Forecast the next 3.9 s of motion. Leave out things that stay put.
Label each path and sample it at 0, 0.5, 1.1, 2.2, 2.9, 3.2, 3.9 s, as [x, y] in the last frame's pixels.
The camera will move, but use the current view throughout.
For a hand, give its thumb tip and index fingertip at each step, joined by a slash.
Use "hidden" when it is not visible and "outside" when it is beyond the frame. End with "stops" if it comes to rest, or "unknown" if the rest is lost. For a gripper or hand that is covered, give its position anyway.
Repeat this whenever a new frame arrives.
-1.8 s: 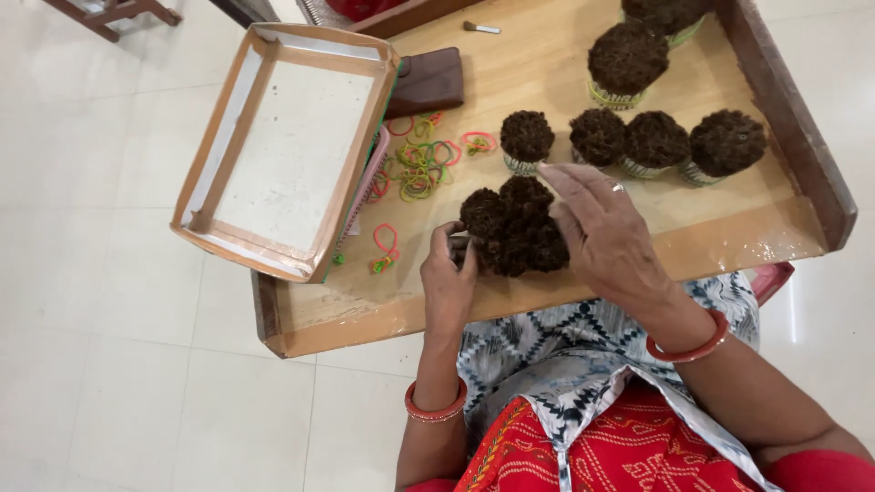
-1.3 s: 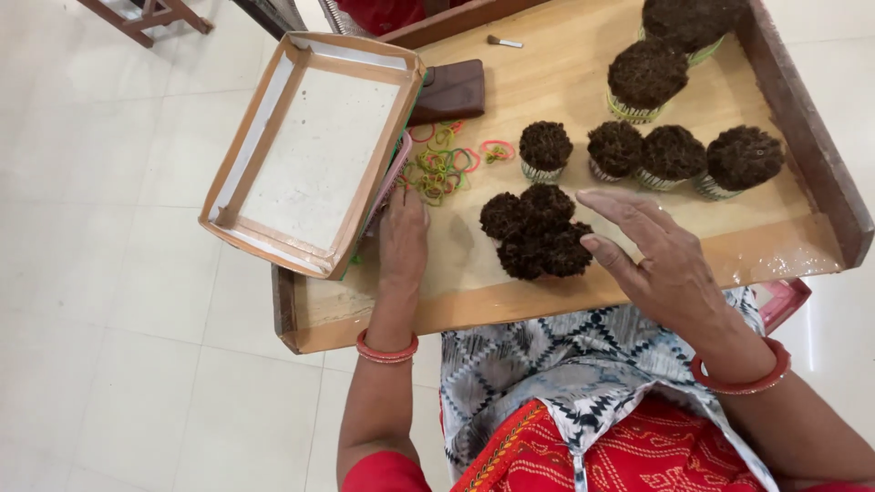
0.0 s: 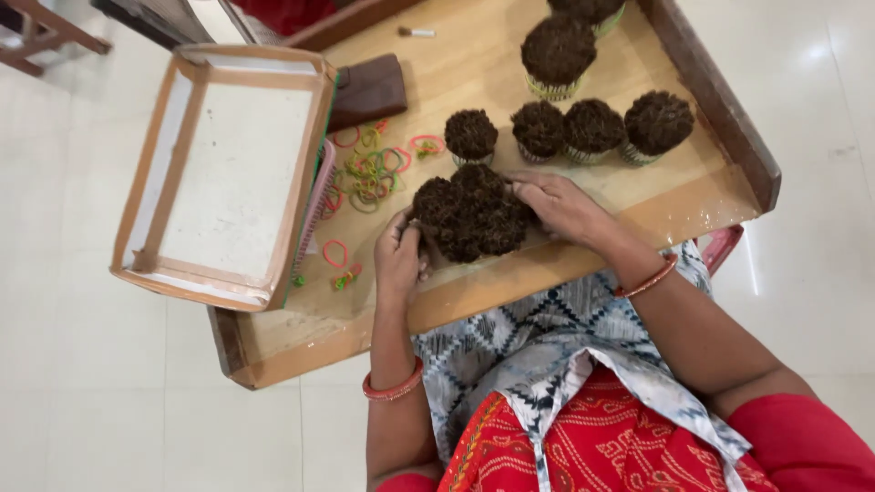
large bundle of brush heads: [472, 216] [476, 224] [488, 228] [465, 252] [470, 250] [491, 273] [447, 246]
red rubber band: hidden hidden hidden [473, 245] [498, 241] [518, 239] [461, 207]
left hand: [413, 226]/[421, 205] [423, 232]/[419, 218] [515, 286]/[491, 175] [500, 284]/[463, 218] [515, 279]/[461, 222] [473, 296]/[479, 226] [449, 245]/[432, 208]
right hand: [520, 189]/[506, 175] [528, 204]/[515, 187] [548, 206]/[537, 190] [552, 223]/[541, 214] [528, 255]/[527, 251] [545, 223]/[539, 234] [504, 285]/[504, 263]

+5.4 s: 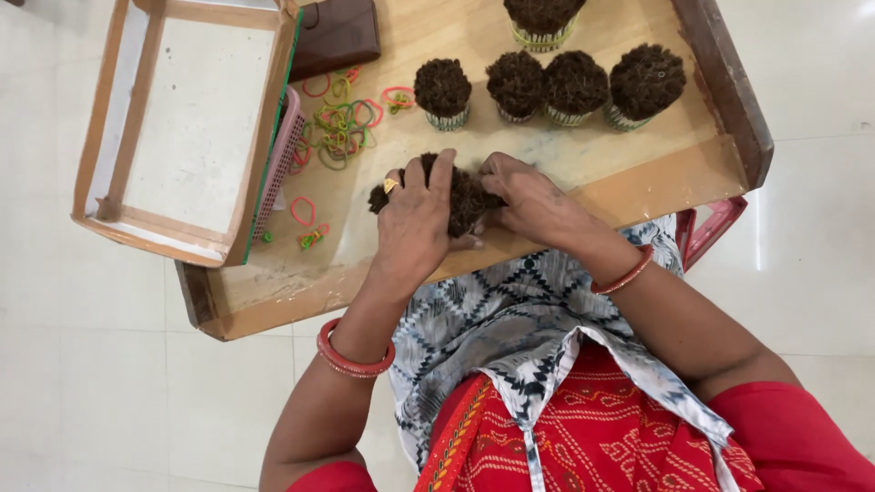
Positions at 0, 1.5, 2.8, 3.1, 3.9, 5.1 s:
large bundle of brush heads: [440, 200] [454, 189] [425, 220] [435, 245] [446, 252] [421, 205]
red rubber band: hidden hidden [433, 205] [437, 233] [472, 245] [526, 153]
green rubber band: hidden hidden [469, 232] [492, 245] hidden [558, 156]
left hand: [476, 246]/[447, 146] [458, 242]/[479, 154] [401, 227]/[420, 198] [403, 256]/[425, 206] [431, 266]/[436, 203] [466, 268]/[462, 144]
right hand: [487, 223]/[483, 192] [521, 179]/[516, 147] [509, 226]/[501, 204] [506, 232]/[501, 220] [495, 228]/[490, 223] [515, 197]/[508, 183]

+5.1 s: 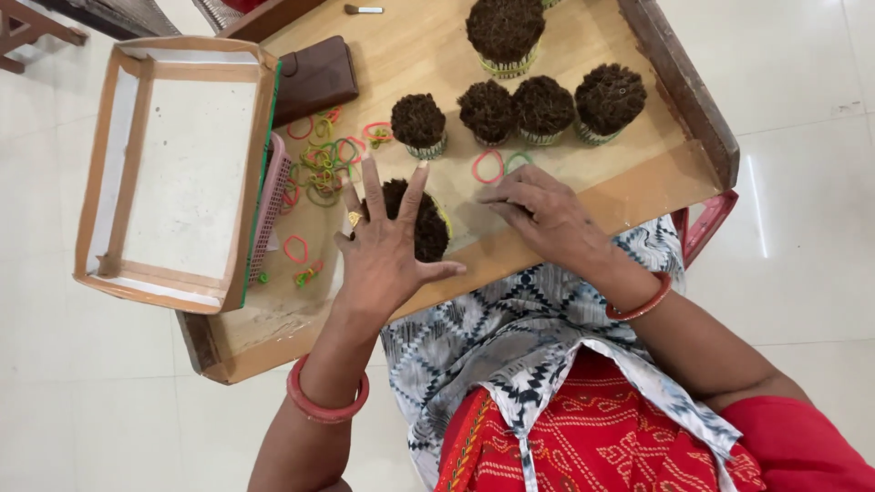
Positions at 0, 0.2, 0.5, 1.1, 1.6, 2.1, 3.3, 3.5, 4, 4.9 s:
large bundle of brush heads: [407, 221] [403, 219] [400, 220] [411, 267] [411, 267] [421, 275] [435, 284] [436, 283] [439, 282] [436, 291]
yellow rubber band: hidden hidden hidden hidden [460, 262] [530, 185] [477, 272] [479, 270] [477, 268] [474, 258]
left hand: [457, 278]/[440, 160] [432, 267]/[426, 195] [429, 268]/[422, 195] [471, 291]/[399, 244] [465, 274]/[411, 249] [417, 311]/[390, 231] [466, 287]/[449, 273] [464, 285]/[454, 272] [462, 283]/[456, 270] [498, 318]/[430, 274]
right hand: [498, 206]/[490, 193] [490, 215]/[483, 203] [488, 215]/[483, 203] [509, 223]/[500, 214] [471, 265]/[472, 256] [535, 195]/[532, 205] [481, 290]/[476, 268] [480, 287]/[476, 265] [485, 288]/[476, 258] [480, 272]/[480, 266]

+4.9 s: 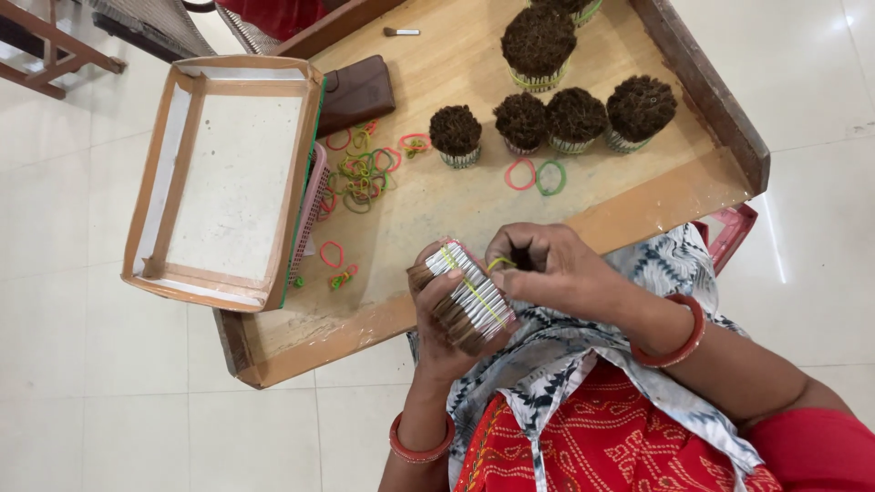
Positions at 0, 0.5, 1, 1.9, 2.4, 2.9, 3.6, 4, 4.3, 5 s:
large bundle of brush heads: [462, 295] [463, 279] [452, 249] [443, 239] [467, 258] [460, 256] [454, 256] [458, 260] [453, 259] [461, 262]
yellow rubber band: [499, 264] [494, 260] [513, 207] [508, 216] [504, 236] [511, 248] [504, 247] [499, 252] [498, 254] [506, 243]
left hand: [522, 323]/[458, 278] [499, 300]/[465, 252] [468, 299]/[467, 211] [466, 275]/[461, 215] [497, 289]/[465, 222] [501, 280]/[458, 227] [500, 268]/[458, 232] [511, 285]/[447, 227] [500, 268]/[451, 234] [504, 279]/[449, 235]
right hand: [505, 278]/[504, 272] [492, 273]/[496, 251] [508, 220]/[513, 214] [505, 224]/[508, 218] [510, 251]/[507, 243] [511, 264]/[509, 244] [505, 267]/[504, 240] [508, 267]/[504, 247] [510, 268]/[506, 248] [509, 262]/[513, 249]

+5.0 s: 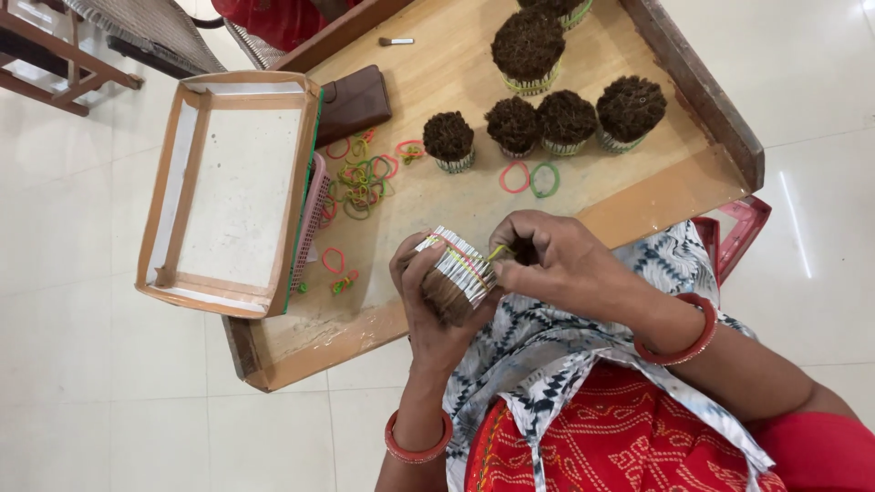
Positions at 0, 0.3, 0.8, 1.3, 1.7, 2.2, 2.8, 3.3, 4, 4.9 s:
large bundle of brush heads: [453, 275] [458, 277] [458, 285] [450, 292] [450, 293] [457, 306] [471, 315] [427, 289] [429, 260] [361, 299]
yellow rubber band: [496, 253] [498, 254] [510, 257] [514, 262] [505, 263] [510, 249] [507, 232] [520, 189] [545, 181] hidden
left hand: [498, 289]/[437, 249] [505, 300]/[438, 249] [506, 293]/[443, 268] [500, 293]/[449, 285] [508, 298]/[449, 280] [521, 320]/[454, 284] [489, 352]/[440, 274] [465, 305]/[424, 234] [396, 261]/[388, 201] [352, 297]/[354, 239]
right hand: [500, 272]/[504, 259] [504, 272]/[505, 268] [510, 279]/[517, 260] [517, 285]/[521, 261] [516, 285]/[514, 273] [515, 264]/[504, 242] [506, 232]/[501, 231] [520, 198]/[521, 181] [492, 192]/[460, 170] [476, 291]/[440, 187]

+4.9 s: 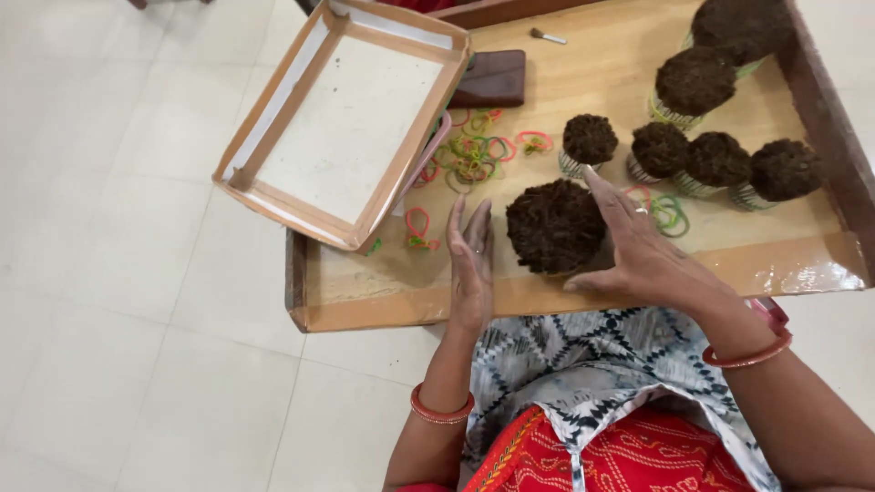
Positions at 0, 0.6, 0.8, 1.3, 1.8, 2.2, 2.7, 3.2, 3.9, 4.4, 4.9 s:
large bundle of brush heads: [555, 227] [536, 221] stops
small bundle of brush heads: [588, 144] [588, 144] [588, 144] [608, 141] [606, 204] [624, 222] [663, 241] stops
small bundle of brush heads: [658, 150] [658, 150] [658, 150] [658, 150] [613, 142] [627, 170] [664, 190] stops
small bundle of brush heads: [715, 163] [715, 163] [715, 163] [715, 163] [715, 163] [674, 165] [731, 177] stops
small bundle of brush heads: [781, 172] [781, 172] [781, 172] [807, 155] [665, 198] [682, 215] [709, 229] stops
red rubber band: [638, 200] hidden hidden hidden hidden hidden [704, 230] [773, 211] [654, 241] [644, 264] [607, 275]
yellow rubber band: hidden hidden hidden hidden hidden hidden [787, 234] [804, 244] [804, 244] [804, 244] hidden
left hand: [451, 244]/[457, 197] [570, 232]/[568, 189] [573, 151]/[565, 122] [571, 121]/[563, 101] [582, 120]/[585, 94] [591, 155]/[596, 129] [536, 265]/[528, 208] [592, 292]/[585, 263] [558, 263]/[587, 231] [596, 279]/[619, 255] [605, 303]/[610, 262]
right hand: [562, 289]/[573, 178] [639, 238]/[645, 210] [702, 252]/[689, 227] [738, 203]/[864, 128] [656, 251]/[721, 150] [637, 255]/[697, 147] [758, 239]/[756, 221] [791, 206]/[787, 200] [763, 275]/[740, 246] [692, 287]/[674, 268] [689, 246]/[689, 232]

